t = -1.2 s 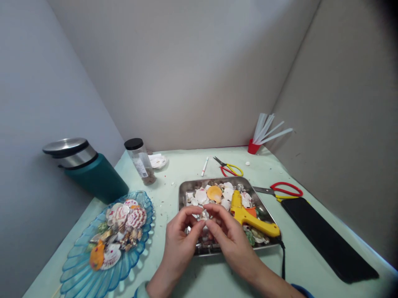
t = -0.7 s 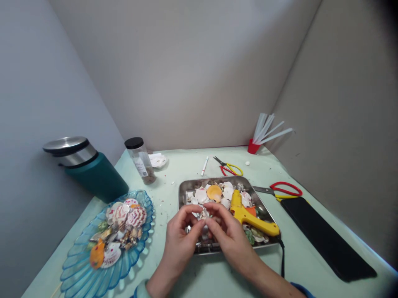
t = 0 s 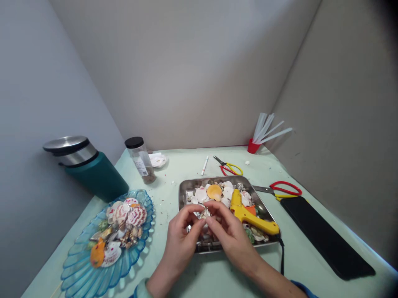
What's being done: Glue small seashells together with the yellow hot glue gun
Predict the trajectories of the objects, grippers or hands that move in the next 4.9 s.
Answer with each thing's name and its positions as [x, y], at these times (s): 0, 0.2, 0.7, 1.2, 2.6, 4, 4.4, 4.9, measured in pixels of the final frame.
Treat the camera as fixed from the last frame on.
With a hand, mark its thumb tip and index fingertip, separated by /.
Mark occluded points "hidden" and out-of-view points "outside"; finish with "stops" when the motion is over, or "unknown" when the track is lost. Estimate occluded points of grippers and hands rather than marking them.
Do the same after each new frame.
left hand: [203, 219]/[204, 212] [203, 218]/[204, 211] [202, 219]/[204, 212] [203, 218]/[204, 211] [201, 215]/[203, 213] [203, 221]/[203, 219] stops
right hand: [208, 217]/[203, 207] [208, 217]/[203, 207] [208, 216]/[203, 207] [209, 218]/[204, 208] [209, 221]/[207, 217] [213, 219]/[208, 218] [213, 219]/[210, 223] [212, 220]/[209, 224]

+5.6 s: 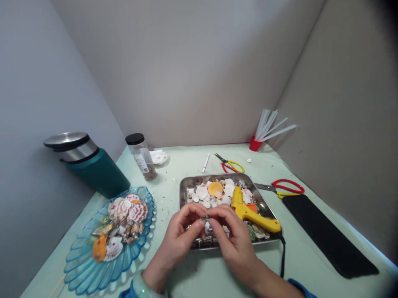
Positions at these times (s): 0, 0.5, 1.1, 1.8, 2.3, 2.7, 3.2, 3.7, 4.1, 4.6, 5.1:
left hand: [205, 221]/[204, 220] [204, 219]/[204, 213] [207, 217]/[206, 211] [207, 217]/[204, 213] [207, 216]/[205, 213] [205, 213]/[203, 210] [205, 211]/[205, 211] [205, 213]/[205, 215] [207, 214]/[208, 216] [203, 211]/[205, 212] [210, 220]/[207, 210]
right hand: [213, 221]/[207, 219] [212, 221]/[206, 219] [212, 219]/[210, 223] [212, 217]/[211, 225] [213, 218]/[211, 225] [211, 219]/[208, 218] [209, 221]/[208, 206] [207, 222]/[206, 210] stops

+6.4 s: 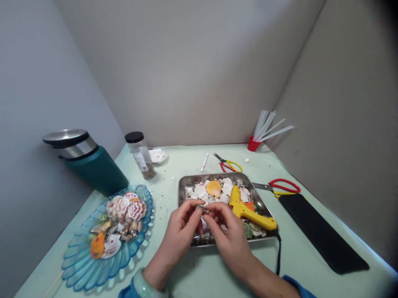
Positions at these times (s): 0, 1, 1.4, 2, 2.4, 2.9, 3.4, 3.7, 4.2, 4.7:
left hand: [203, 209]/[206, 206] [203, 213]/[207, 202] [204, 213]/[207, 206] [205, 213]/[207, 208] [204, 214]/[207, 207] [203, 215]/[206, 205] [204, 215]/[205, 208] [202, 213]/[204, 213] [203, 210]/[202, 216] [203, 210]/[202, 220]
right hand: [207, 215]/[206, 211] [210, 216]/[207, 220] [209, 217]/[207, 220] [209, 217]/[207, 222] [209, 216]/[207, 220] [210, 217]/[207, 219] [213, 214]/[210, 217] [213, 214]/[211, 220] [213, 213]/[213, 223] [214, 211]/[215, 225]

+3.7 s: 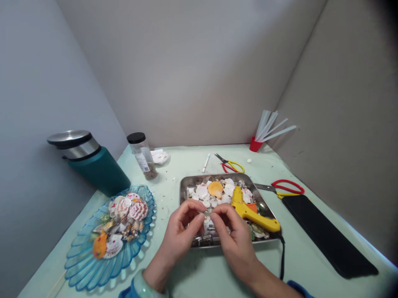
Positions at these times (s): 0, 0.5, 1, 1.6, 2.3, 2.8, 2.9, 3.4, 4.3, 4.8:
yellow hot glue gun: [246, 212] [246, 212] [246, 212] [246, 212] [241, 210] [241, 210] [241, 209] [255, 181] [233, 211] [232, 211]
small speckled seashell piece: [207, 213] [207, 213] [207, 214] [209, 215] [203, 212] [197, 206] [197, 206] [196, 205] [193, 201] [194, 202]
left hand: [204, 214]/[205, 214] [205, 211]/[203, 217] [205, 211]/[203, 220] [208, 216]/[208, 214] [204, 212]/[202, 214] [197, 206]/[194, 207] [196, 205]/[193, 207] [196, 203]/[192, 205] stops
right hand: [214, 215]/[212, 221] [215, 214]/[214, 224] [215, 212]/[216, 226] [215, 211]/[216, 224] [240, 208]/[241, 204] [246, 218]/[244, 205] [246, 215]/[243, 203] [257, 186]/[245, 191] [227, 227]/[220, 218] [225, 227]/[218, 218]

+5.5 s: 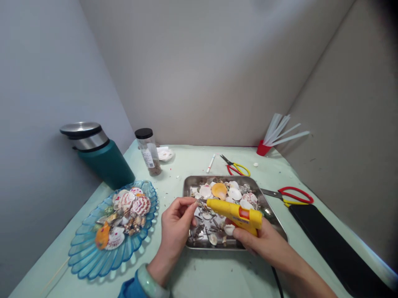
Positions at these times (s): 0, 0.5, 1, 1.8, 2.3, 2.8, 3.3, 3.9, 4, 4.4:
yellow hot glue gun: [237, 214] [237, 214] [229, 223] [227, 227] [225, 230] [226, 229] [225, 231] [226, 229] [225, 230] [226, 233]
right hand: [230, 230]/[224, 218] [230, 228]/[224, 219] [225, 237]/[223, 228] [224, 238]/[221, 230] [224, 240]/[222, 236] [224, 239]/[221, 232] [224, 242]/[221, 239] [224, 238]/[221, 232] [224, 239]/[220, 233] [223, 241]/[220, 237]

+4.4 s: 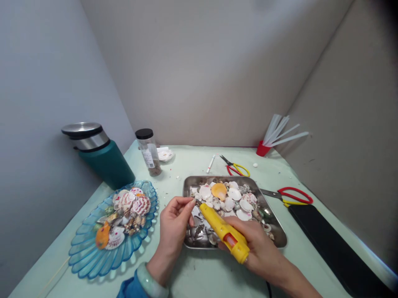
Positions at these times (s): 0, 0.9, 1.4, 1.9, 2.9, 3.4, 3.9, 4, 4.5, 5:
yellow hot glue gun: [225, 233] [240, 221] [245, 216] [249, 214] stops
small speckled seashell piece: [195, 199] [195, 199] [195, 200] [195, 201] [195, 201] [198, 203] [203, 206] [204, 207] [206, 209] [207, 210]
small round white seashell: [212, 239] [212, 239] [212, 239] [213, 239] [210, 223] [212, 207] [210, 207] stops
left hand: [196, 200]/[194, 202] [194, 199]/[193, 201] [194, 200]/[193, 202] [194, 201]/[193, 202] [195, 201]/[194, 204] [198, 203]/[197, 205] [201, 209]/[201, 209] [202, 210]/[202, 210] [203, 211]/[204, 212] [203, 212]/[206, 211]
right hand: [222, 240]/[219, 236] [243, 230]/[235, 218] [245, 220]/[244, 211] [214, 224]/[213, 229] [210, 222]/[210, 223] [217, 207]/[211, 201] [214, 210]/[214, 207] [213, 212]/[213, 209] stops

